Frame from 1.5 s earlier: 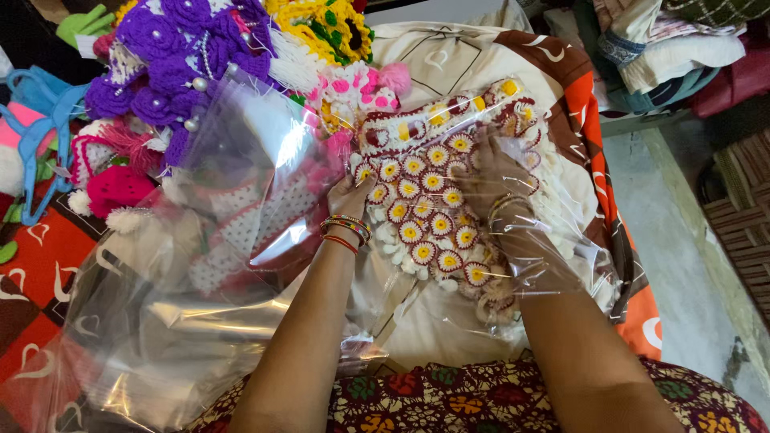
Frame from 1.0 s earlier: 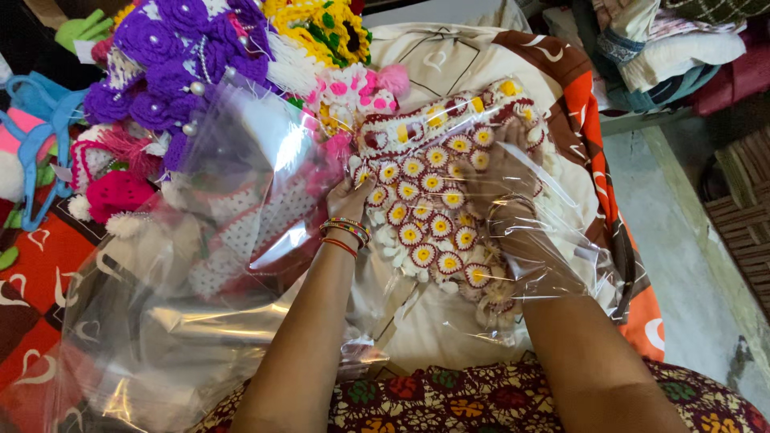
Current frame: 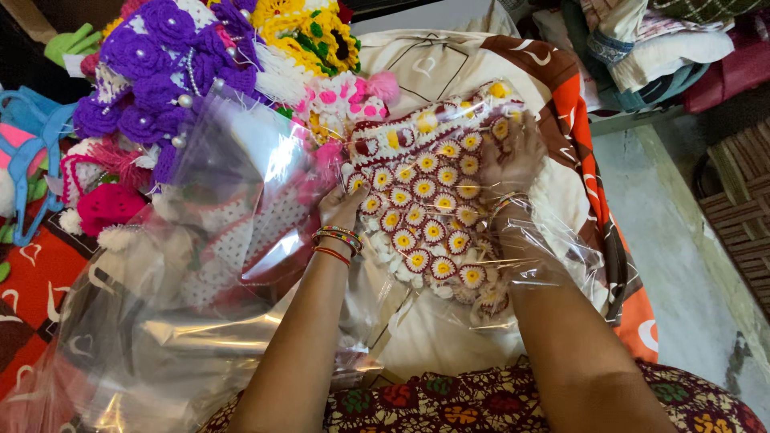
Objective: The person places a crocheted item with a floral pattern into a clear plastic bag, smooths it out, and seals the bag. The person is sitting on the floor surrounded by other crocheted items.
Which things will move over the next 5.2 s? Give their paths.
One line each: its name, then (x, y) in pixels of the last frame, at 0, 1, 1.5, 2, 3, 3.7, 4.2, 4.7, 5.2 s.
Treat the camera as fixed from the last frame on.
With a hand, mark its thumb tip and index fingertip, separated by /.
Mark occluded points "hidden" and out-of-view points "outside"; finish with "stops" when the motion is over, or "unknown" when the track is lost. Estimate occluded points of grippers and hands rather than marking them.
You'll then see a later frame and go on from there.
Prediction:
maroon and white crocheted piece with yellow flowers: (439, 196) (442, 200) (441, 195) (442, 197) (441, 199) (423, 191) (439, 190) (440, 187) (449, 182)
clear plastic bag: (469, 226) (471, 231) (472, 225) (474, 225) (472, 228) (441, 225) (462, 223) (461, 219) (465, 212)
left hand: (365, 188)/(363, 183) (366, 187)/(364, 182) (368, 188)/(364, 182) (368, 190)/(365, 183) (366, 189)/(363, 183) (351, 187)/(348, 180) (364, 185)/(362, 180) (363, 182)/(359, 177) (382, 211)/(347, 192)
right hand: (483, 137)/(516, 115) (485, 149)/(511, 124) (484, 147)/(513, 114) (484, 151)/(514, 117) (470, 163)/(477, 124) (458, 172)/(488, 147) (464, 189)/(505, 158) (457, 243)/(499, 207) (469, 249)/(511, 210)

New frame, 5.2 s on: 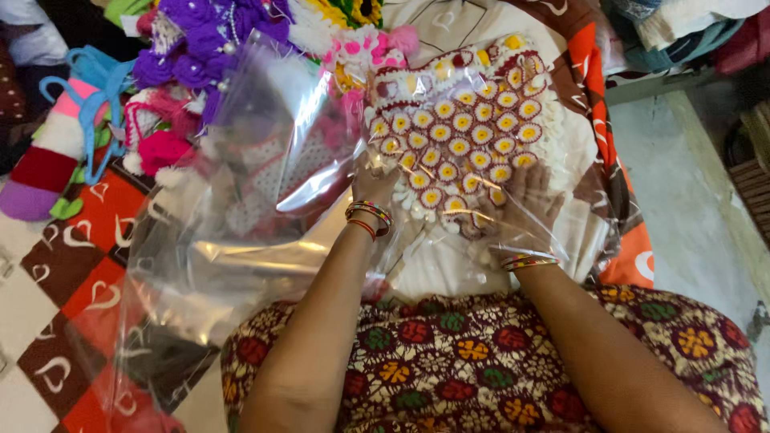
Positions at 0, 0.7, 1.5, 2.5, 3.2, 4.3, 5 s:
maroon and white crocheted piece with yellow flowers: (463, 136) (474, 134) (452, 139) (446, 139) (455, 139) (449, 138) (447, 134)
clear plastic bag: (479, 166) (490, 159) (470, 165) (463, 166) (472, 170) stops
left hand: (398, 168)/(366, 150) (415, 217)/(390, 170) (394, 209)/(373, 169) (386, 215)/(371, 167) (388, 220)/(373, 169) (375, 194)/(370, 155) (379, 196)/(374, 156)
right hand: (480, 198)/(523, 161) (470, 245)/(474, 211) (446, 235)/(450, 189) (410, 216)/(404, 177) (392, 220)/(395, 169) (395, 103)/(404, 80) (374, 111)/(371, 90)

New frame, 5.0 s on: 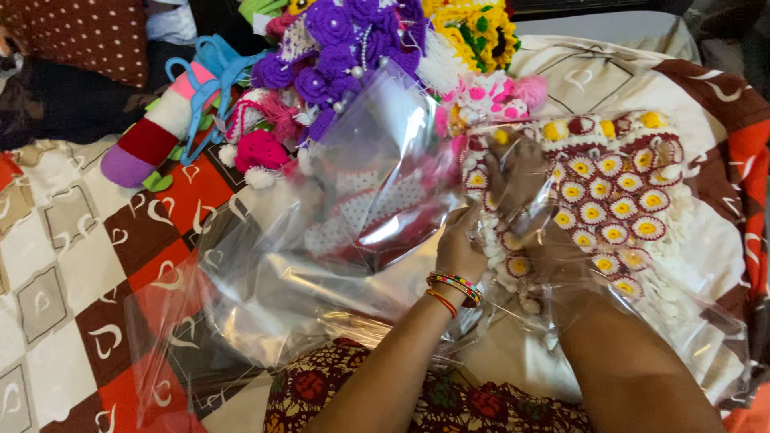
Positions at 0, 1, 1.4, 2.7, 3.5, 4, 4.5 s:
maroon and white crocheted piece with yellow flowers: (577, 204) (566, 208) (572, 211) (610, 256) (624, 253) (624, 253) (617, 249)
clear plastic bag: (587, 243) (580, 235) (583, 237) (611, 275) (631, 281) (625, 274) (621, 272)
left hand: (473, 245)/(479, 203) (469, 242)/(475, 205) (471, 240)/(470, 207) (546, 294)/(576, 278) (550, 352)/(562, 350) (540, 355)/(551, 339) (535, 357)/(552, 338)
right hand: (489, 156)/(492, 135) (589, 150)/(613, 126) (599, 154)/(661, 133) (618, 375)/(621, 338) (631, 377)/(626, 356) (615, 338)/(612, 327) (599, 341)/(585, 323)

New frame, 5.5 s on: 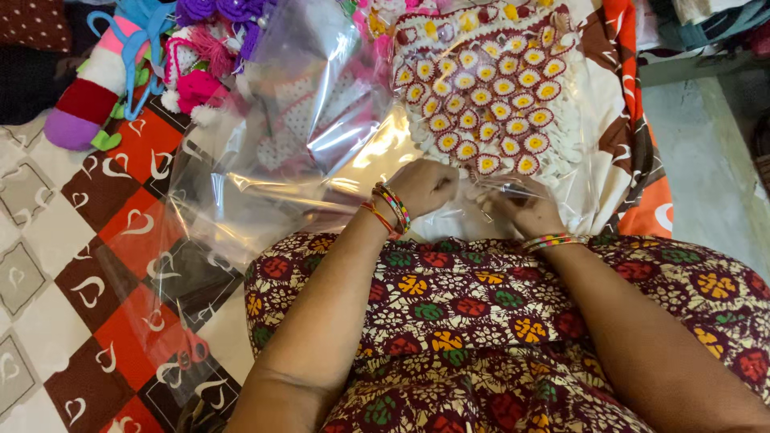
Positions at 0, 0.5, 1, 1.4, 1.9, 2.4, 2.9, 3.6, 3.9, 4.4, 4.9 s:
left hand: (451, 187)/(447, 186) (449, 154)/(468, 136) (434, 171)/(452, 143) (437, 174)/(453, 145) (504, 145)/(524, 123) (508, 134)/(510, 102) (507, 133)/(510, 102) (538, 151)/(539, 123) (557, 225)/(550, 195) (526, 216)/(540, 211) (513, 159)/(507, 130)
right hand: (491, 200)/(490, 182) (462, 201)/(461, 195) (507, 200)/(500, 195) (505, 217)/(508, 220) (562, 200)/(555, 180) (602, 152)/(582, 145) (602, 192)/(598, 193) (650, 191)/(644, 193) (645, 169)/(653, 175) (662, 167)/(662, 178) (696, 164)/(701, 167)

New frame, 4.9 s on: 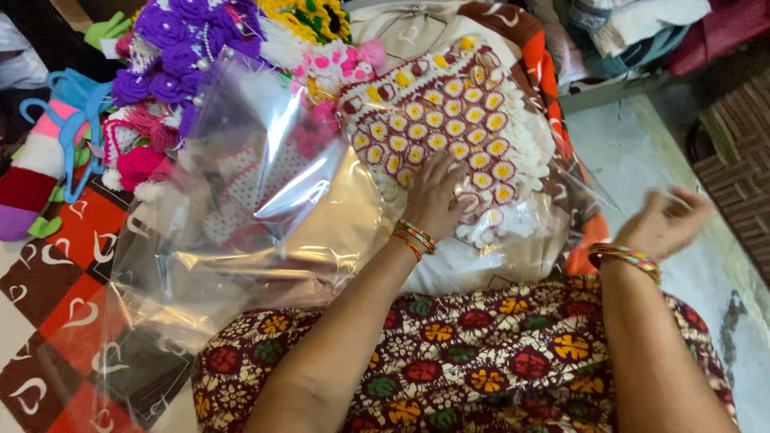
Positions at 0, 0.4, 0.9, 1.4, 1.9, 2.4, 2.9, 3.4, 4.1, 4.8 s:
maroon and white crocheted piece with yellow flowers: (443, 130) (458, 148) (447, 146) (433, 19) (432, 146) (438, 127) (451, 125) (449, 134) (470, 120) (467, 114)
clear plastic bag: (457, 156) (467, 172) (456, 173) (436, 29) (457, 150) (456, 129) (463, 140) (459, 148) (475, 140) (470, 137)
left hand: (473, 203)/(464, 174) (412, 161)/(397, 129) (376, 153)/(367, 123) (369, 139)/(381, 133) (353, 169)/(345, 159) (370, 94)/(361, 56) (417, 125)/(403, 89) (375, 113)/(355, 85) (421, 139)/(419, 105) (455, 219)/(474, 186)
right hand: (650, 191)/(655, 194) (510, 122)/(538, 96) (488, 121)/(522, 99) (492, 6)/outside (439, 224)/(430, 192) (412, 226)/(406, 197) (577, 168)/(583, 159) (579, 196)/(590, 194) (549, 185)/(556, 185) (539, 197)/(546, 183)

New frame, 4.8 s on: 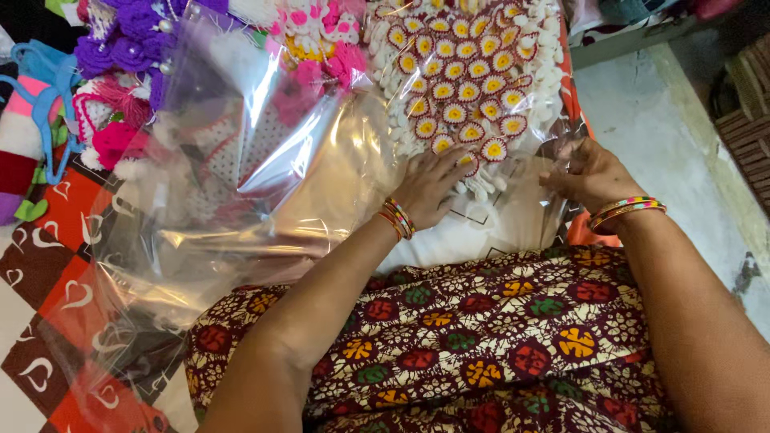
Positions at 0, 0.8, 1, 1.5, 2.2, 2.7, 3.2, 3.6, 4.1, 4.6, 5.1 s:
clear plastic bag: (469, 102) (464, 99) (463, 98) (468, 94) (471, 93) (467, 97) (481, 92) (483, 92) (478, 87) stops
left hand: (452, 200)/(473, 163) (466, 184)/(496, 153) (488, 185)/(508, 144) (487, 186)/(503, 146) (479, 182)/(499, 149) (468, 199)/(495, 171) (349, 226)/(388, 201) (362, 210)/(383, 199) (360, 185)/(368, 183) (362, 160)/(366, 169) (361, 156)/(357, 167)
right hand: (550, 173)/(560, 154) (558, 183)/(560, 178) (556, 183)/(556, 187) (577, 193)/(588, 204) (492, 222)/(482, 203) (528, 223)/(511, 206) (597, 223)/(565, 206) (594, 230)/(568, 208) (593, 196)/(580, 184) (589, 133)/(590, 148) (582, 126)/(592, 143)

